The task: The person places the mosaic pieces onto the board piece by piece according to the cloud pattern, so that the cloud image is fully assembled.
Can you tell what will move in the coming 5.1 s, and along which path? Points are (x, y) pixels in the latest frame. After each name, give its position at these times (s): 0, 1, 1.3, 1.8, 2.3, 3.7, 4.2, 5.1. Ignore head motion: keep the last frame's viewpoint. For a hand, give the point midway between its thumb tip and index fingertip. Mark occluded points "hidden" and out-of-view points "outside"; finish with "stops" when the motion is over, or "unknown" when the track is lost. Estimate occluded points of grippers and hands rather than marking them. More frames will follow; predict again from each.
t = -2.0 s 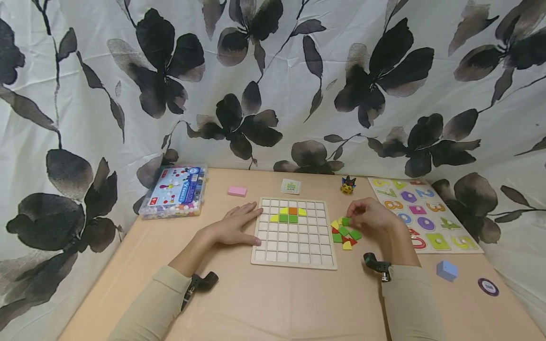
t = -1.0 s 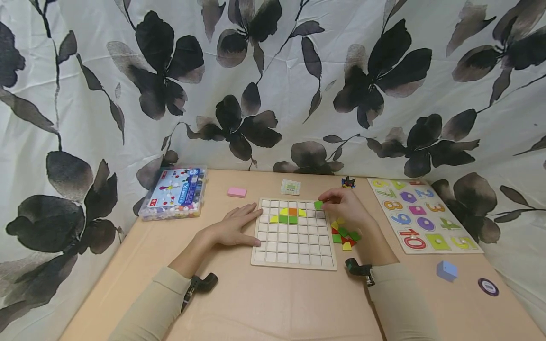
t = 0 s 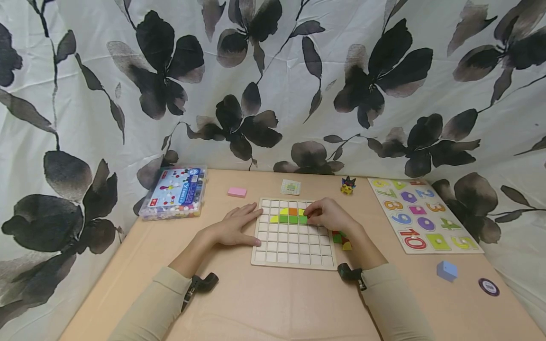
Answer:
yellow curved mosaic piece: (341, 221) (341, 221) (341, 221) (341, 221) (341, 221) (346, 221) (332, 210) (313, 218)
right hand: (304, 219) (308, 210) (317, 200) (335, 201) (339, 215) (345, 221) (332, 207) (311, 217)

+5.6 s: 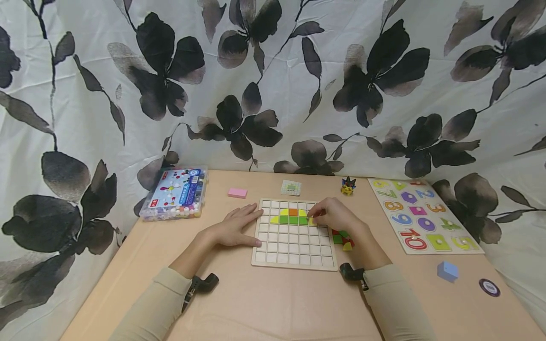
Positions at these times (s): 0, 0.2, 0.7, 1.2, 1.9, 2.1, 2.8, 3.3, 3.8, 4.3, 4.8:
yellow curved mosaic piece: (335, 226) (335, 226) (335, 226) (335, 226) (335, 226) (335, 226) (336, 225) (337, 225) (325, 214) (302, 208) (286, 215)
right hand: (309, 220) (309, 221) (308, 222) (321, 209) (334, 218) (334, 225) (334, 227) (335, 225) (324, 215) (301, 212) (284, 213)

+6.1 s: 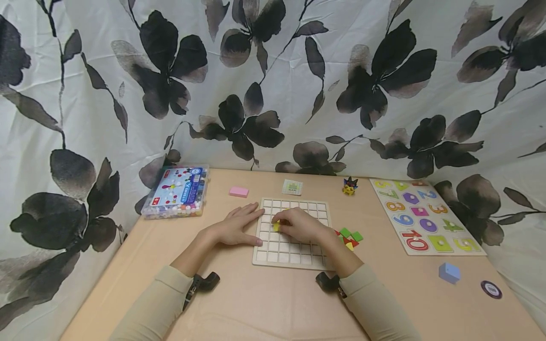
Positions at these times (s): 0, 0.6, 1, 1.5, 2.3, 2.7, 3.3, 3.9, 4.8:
green square tile: (346, 232) (346, 232) (346, 232) (346, 232) (346, 232) (346, 232) (346, 232) (345, 231) (343, 221)
right hand: (273, 227) (273, 231) (273, 230) (276, 226) (318, 202) (333, 203) (343, 226) (342, 233) (340, 222)

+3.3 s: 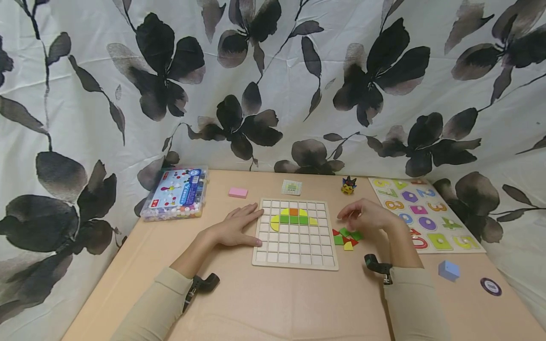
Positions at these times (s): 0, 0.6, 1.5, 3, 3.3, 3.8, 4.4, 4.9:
green square tile: (345, 232) (344, 230) (342, 220) (313, 209) (303, 211) (289, 221) (285, 226) (284, 227)
right hand: (342, 225) (341, 233) (340, 221) (314, 211) (303, 215) (289, 224) (284, 230) (284, 229)

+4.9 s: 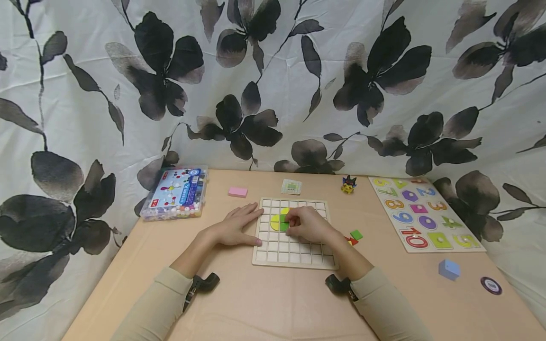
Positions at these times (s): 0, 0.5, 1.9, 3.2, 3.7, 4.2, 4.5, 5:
green square tile: (357, 234) (357, 234) (357, 234) (355, 230) (352, 221) (346, 217) (340, 215) (324, 213)
right hand: (284, 229) (295, 216) (353, 224) (351, 232) (350, 222) (345, 216) (341, 214) (326, 215)

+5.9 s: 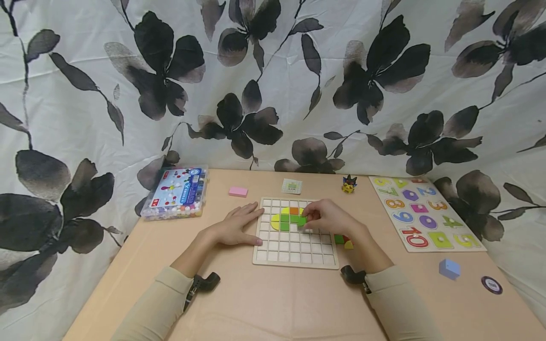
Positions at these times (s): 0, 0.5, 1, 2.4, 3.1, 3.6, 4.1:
right hand: (301, 225) (294, 228) (293, 229) (335, 225) (339, 241) stops

